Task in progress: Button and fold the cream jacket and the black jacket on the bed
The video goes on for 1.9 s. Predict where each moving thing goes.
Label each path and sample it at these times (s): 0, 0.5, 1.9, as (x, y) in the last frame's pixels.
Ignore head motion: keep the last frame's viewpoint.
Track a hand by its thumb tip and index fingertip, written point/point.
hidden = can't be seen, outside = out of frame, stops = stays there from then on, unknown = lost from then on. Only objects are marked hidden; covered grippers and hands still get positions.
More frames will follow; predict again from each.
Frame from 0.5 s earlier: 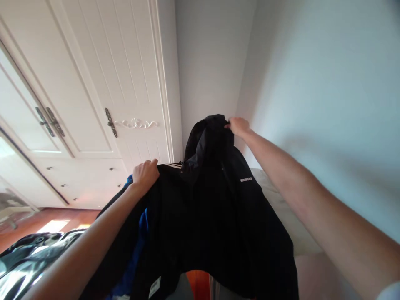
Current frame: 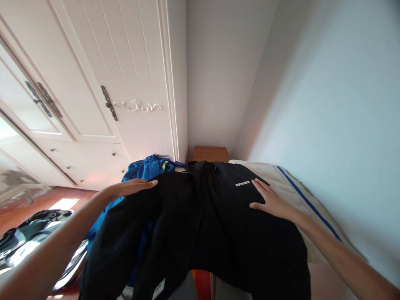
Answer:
right hand: (249, 202)/(251, 180) (281, 214)/(284, 214) (276, 206)/(274, 206)

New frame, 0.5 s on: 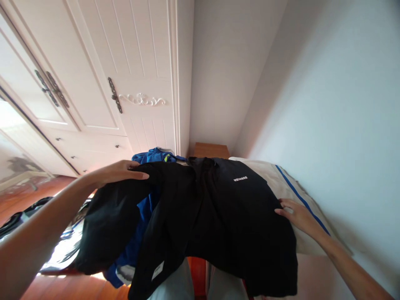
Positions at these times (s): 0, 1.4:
left hand: (160, 165)/(150, 163) (196, 215)/(196, 196)
right hand: (275, 208)/(278, 208) (271, 200)/(269, 200)

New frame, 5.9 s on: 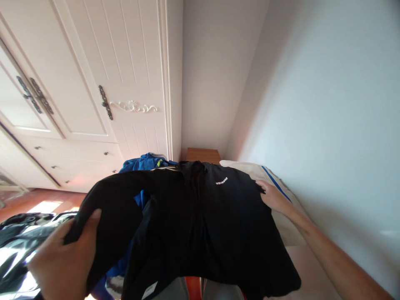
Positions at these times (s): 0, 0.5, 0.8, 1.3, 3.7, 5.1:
black jacket: (199, 218) (201, 205) (202, 207) (198, 204) (211, 234) (209, 233)
left hand: (96, 216)/(92, 221) (89, 96)/(78, 106) (116, 152)/(112, 145) (174, 205)/(173, 196) outside outside
right hand: (255, 190)/(248, 187) (278, 113)/(270, 116) (269, 155)/(265, 152) (235, 230)/(225, 212) outside outside

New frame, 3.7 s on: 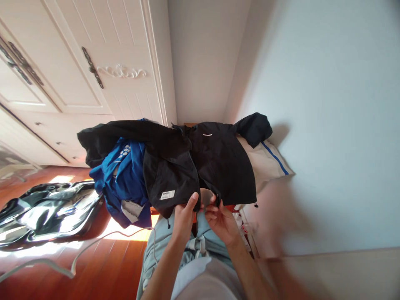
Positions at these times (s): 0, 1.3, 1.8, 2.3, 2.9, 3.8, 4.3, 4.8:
left hand: (196, 194)/(197, 194) (204, 197)/(202, 205) (206, 202)/(203, 199) unknown
right hand: (220, 201)/(217, 197) (206, 202)/(203, 218) (203, 208)/(210, 197) (212, 197)/(209, 196) (211, 202)/(208, 201) (211, 202)/(210, 202) (211, 204)/(210, 202) (210, 205)/(209, 203)

